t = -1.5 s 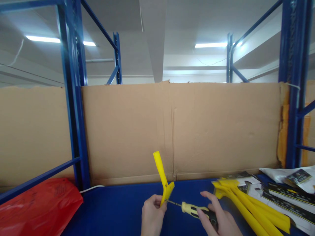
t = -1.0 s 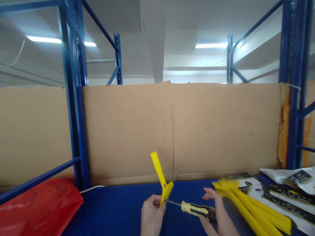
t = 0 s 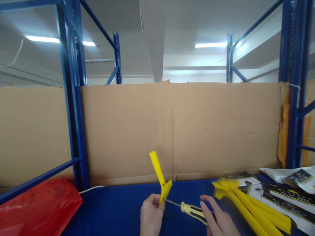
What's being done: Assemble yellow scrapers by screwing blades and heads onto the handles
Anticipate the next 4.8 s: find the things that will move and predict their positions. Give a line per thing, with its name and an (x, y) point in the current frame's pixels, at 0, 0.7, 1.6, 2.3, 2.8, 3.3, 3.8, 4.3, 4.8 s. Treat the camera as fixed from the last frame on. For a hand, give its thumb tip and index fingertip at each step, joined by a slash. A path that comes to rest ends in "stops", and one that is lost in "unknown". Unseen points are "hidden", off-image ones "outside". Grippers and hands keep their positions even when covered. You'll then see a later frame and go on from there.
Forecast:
left hand: (168, 198)/(164, 200) (169, 199)/(166, 203) (166, 201)/(166, 203) (165, 202)/(166, 203) (165, 203)/(166, 204) (163, 203)/(165, 205) stops
right hand: (201, 203)/(198, 194) (204, 203)/(201, 191) (204, 201)/(203, 191) (203, 201)/(199, 196) (206, 200)/(203, 189) (205, 205)/(202, 188) (202, 206)/(199, 193) (203, 212)/(199, 197) (203, 209)/(200, 196)

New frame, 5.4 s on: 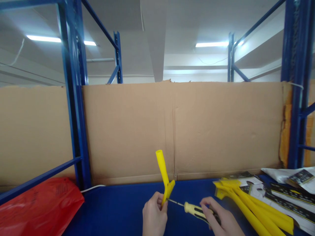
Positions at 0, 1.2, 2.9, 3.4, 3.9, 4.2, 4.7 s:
yellow scraper: (165, 177) (163, 176) (163, 174) (166, 175) (168, 175) (159, 174) (154, 173)
yellow and black screwdriver: (194, 210) (192, 211) hidden hidden (192, 214) (196, 204) (193, 209)
left hand: (164, 201)/(167, 202) (163, 198)/(165, 200) (161, 197)/(164, 199) (162, 195)/(165, 199) (161, 197)/(164, 199) (167, 192)/(163, 194) (169, 192)/(162, 191)
right hand: (202, 206)/(200, 209) (200, 217)/(200, 216) unknown

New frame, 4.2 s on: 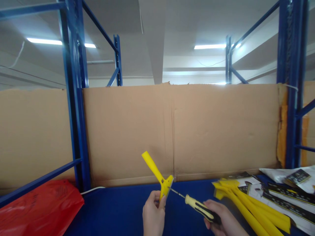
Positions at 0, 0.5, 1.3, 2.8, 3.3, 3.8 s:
yellow scraper: (158, 176) (154, 175) (194, 215) (214, 208) (209, 201) (204, 207)
yellow and black screwdriver: (195, 205) (192, 210) stops
left hand: (167, 193)/(163, 195) (169, 193)/(162, 192) (170, 205)/(177, 200) unknown
right hand: (203, 198)/(205, 212) (198, 210)/(197, 213) (199, 207)/(192, 207) (222, 221)/(211, 202) (199, 206)/(202, 202) (193, 210)/(198, 209)

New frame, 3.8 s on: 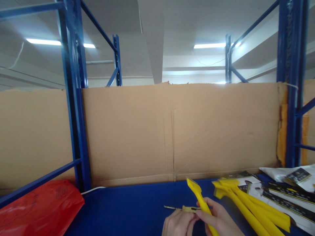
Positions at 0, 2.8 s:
yellow scraper: (204, 206) (169, 185)
left hand: (194, 217)/(197, 222) (183, 205)/(174, 197)

